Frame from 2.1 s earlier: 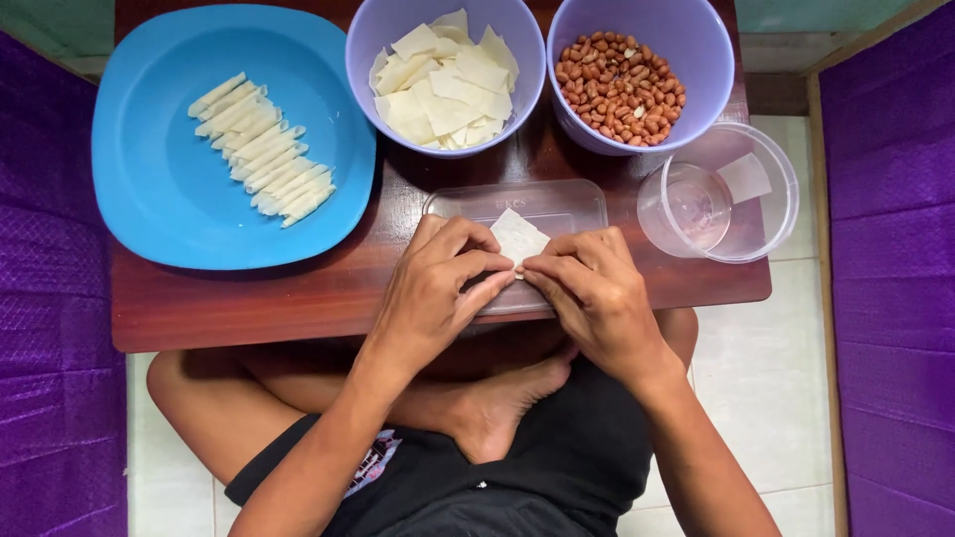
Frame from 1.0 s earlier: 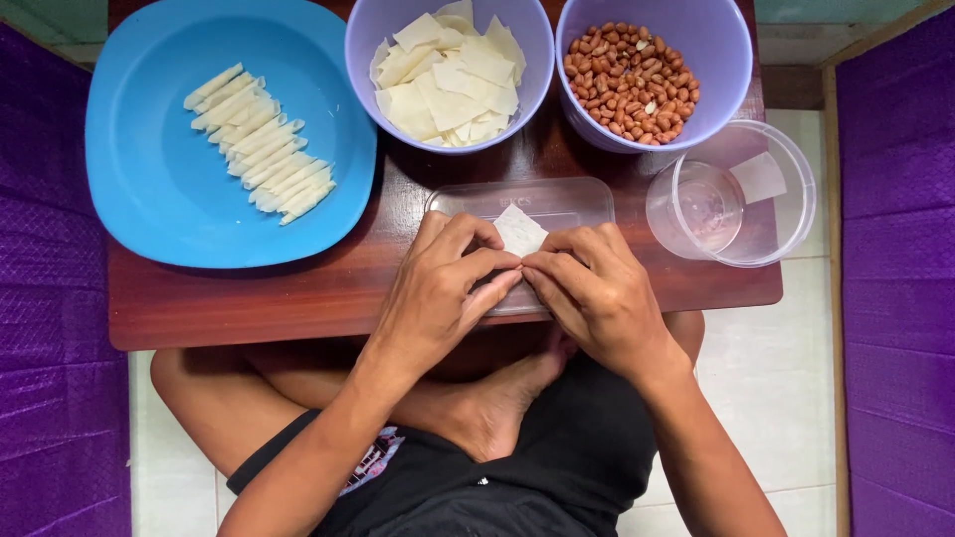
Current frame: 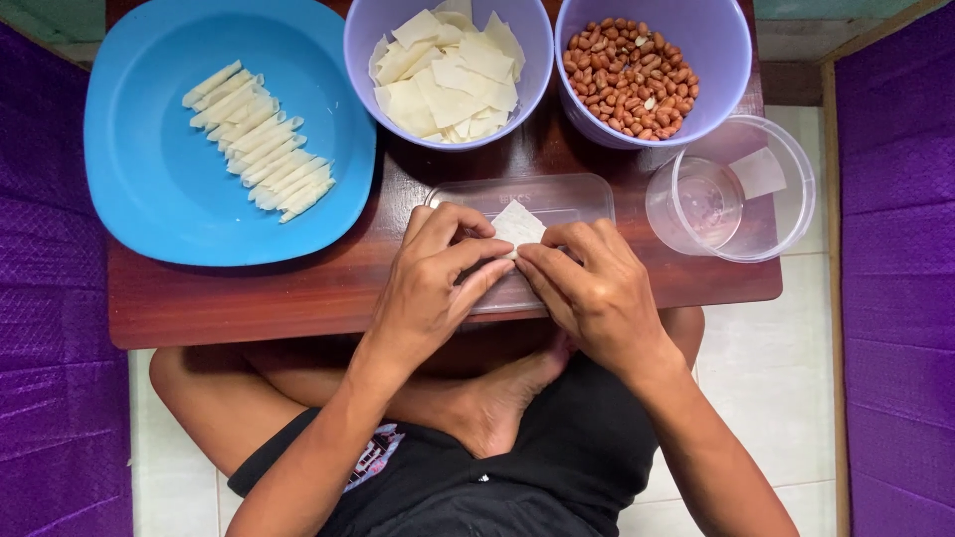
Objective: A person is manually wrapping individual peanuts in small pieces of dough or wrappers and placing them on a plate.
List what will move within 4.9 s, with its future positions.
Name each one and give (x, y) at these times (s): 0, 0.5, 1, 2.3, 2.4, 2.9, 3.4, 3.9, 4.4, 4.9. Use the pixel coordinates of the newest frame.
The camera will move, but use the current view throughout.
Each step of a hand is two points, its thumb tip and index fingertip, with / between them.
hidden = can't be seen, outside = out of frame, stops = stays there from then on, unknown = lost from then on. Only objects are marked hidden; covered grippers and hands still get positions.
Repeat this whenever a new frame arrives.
white pastry wrapper with peanut filling: (518, 230) (518, 232) (518, 233) (517, 235) (517, 238) (519, 238) (514, 238) (510, 233) (514, 253) (511, 243)
left hand: (512, 264)/(511, 251) (511, 264)/(511, 262) (512, 263)/(509, 256) (512, 257)/(508, 253) (511, 264)/(507, 259) (510, 259)/(507, 254) (512, 253)/(507, 245) (481, 230)/(485, 208) (512, 267)/(518, 246) (513, 260)/(515, 249)
right hand: (526, 254)/(522, 249) (522, 260)/(521, 257) (522, 255)/(524, 254) (527, 253)/(524, 252) (530, 256)/(527, 255) (527, 253)/(522, 252) (522, 246)/(520, 245) (525, 236)/(521, 235) (525, 254)/(508, 269) (525, 249)/(518, 233)

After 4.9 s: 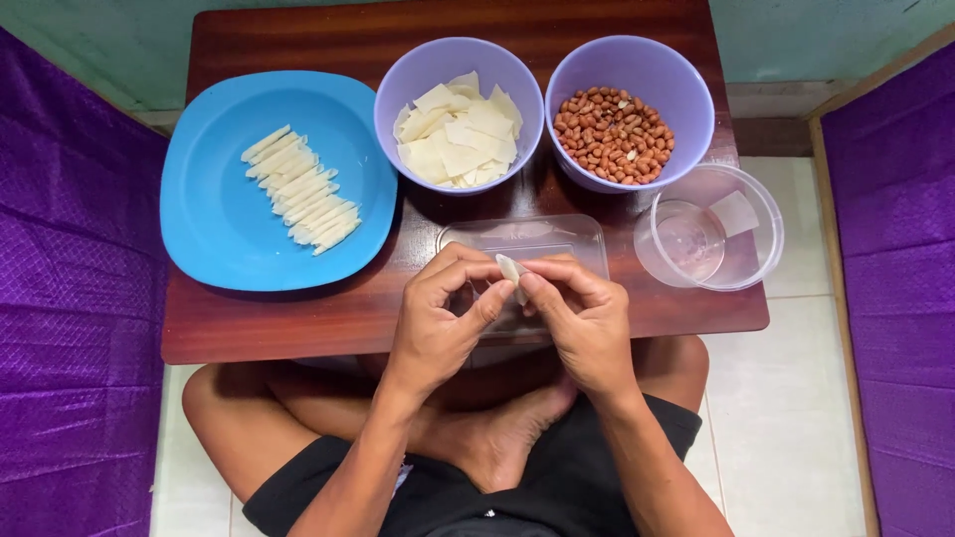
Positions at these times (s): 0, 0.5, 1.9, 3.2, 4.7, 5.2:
white pastry wrapper with peanut filling: (510, 273) (503, 270) (501, 285) (462, 289) (222, 132) (218, 130)
left hand: (512, 285)/(514, 277) (512, 283)/(504, 277) (510, 293)/(507, 265) (465, 312)/(458, 273) (179, 139)/(183, 134) (174, 137)/(179, 127)
right hand: (523, 278)/(517, 265) (519, 285)/(508, 269) (516, 294)/(500, 297) (468, 302)/(457, 296) (235, 115)/(235, 116) (225, 111)/(233, 116)

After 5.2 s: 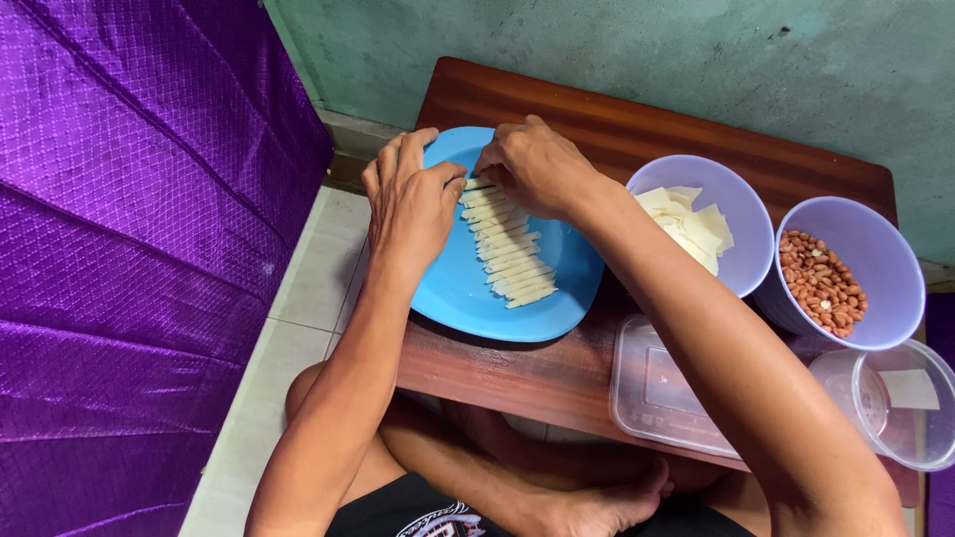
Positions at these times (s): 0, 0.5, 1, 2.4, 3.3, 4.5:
white pastry wrapper with peanut filling: (479, 183) (476, 188) (474, 185) (506, 188) stops
left hand: (460, 180)/(462, 173) (459, 180)/(460, 169) (455, 175)/(458, 165) (760, 172)/(780, 156) (781, 226)/(758, 235) (756, 190)/(783, 170)
right hand: (496, 172)/(495, 178) (496, 181)/(496, 182) (496, 173)/(492, 177) (686, 280)/(682, 258) (740, 244)/(762, 197) (779, 230)/(804, 187)

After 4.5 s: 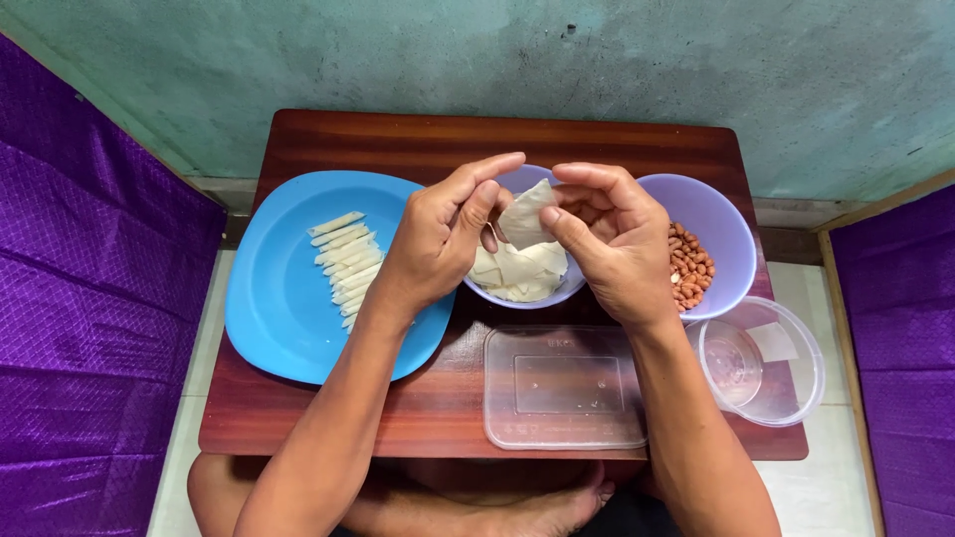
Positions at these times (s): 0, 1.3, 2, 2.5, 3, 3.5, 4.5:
thin white square pastry wrapper: (527, 215) (537, 225) (520, 230) (522, 228) (521, 230) (516, 238) (515, 237)
left hand: (492, 184)/(519, 158) (514, 225)/(515, 223) (504, 232)/(497, 235) (503, 233)/(507, 224) (502, 230)/(504, 223) (501, 237)/(496, 234) (501, 239)/(501, 231)
right hand: (546, 212)/(559, 166) (555, 195)/(548, 190) (523, 227)/(523, 209) (530, 217)/(529, 202) (531, 217)/(529, 202) (519, 228)/(520, 213) (518, 231)/(517, 217)

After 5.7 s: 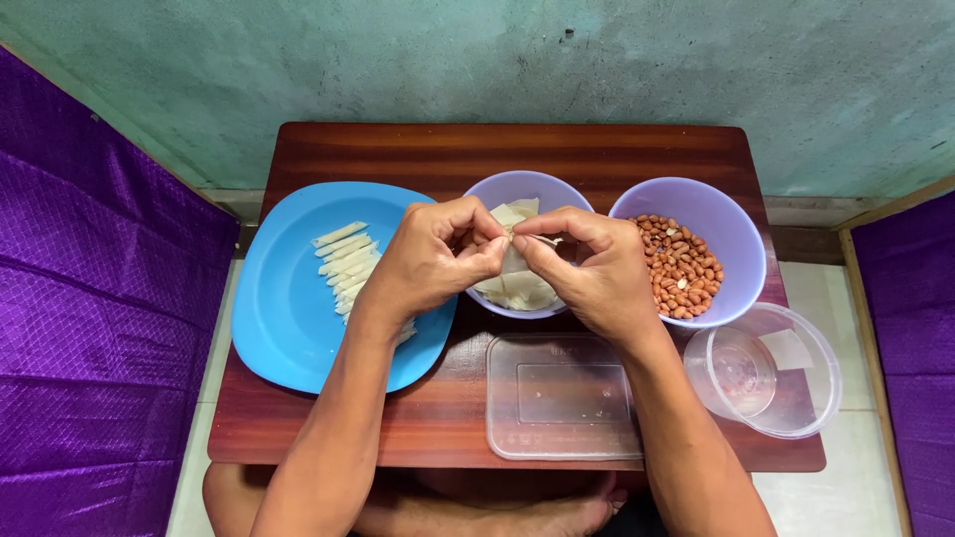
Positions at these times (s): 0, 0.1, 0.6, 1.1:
right hand: (522, 246)/(518, 230) (524, 246)/(519, 231) (523, 248)/(516, 235) (510, 257)/(517, 256)

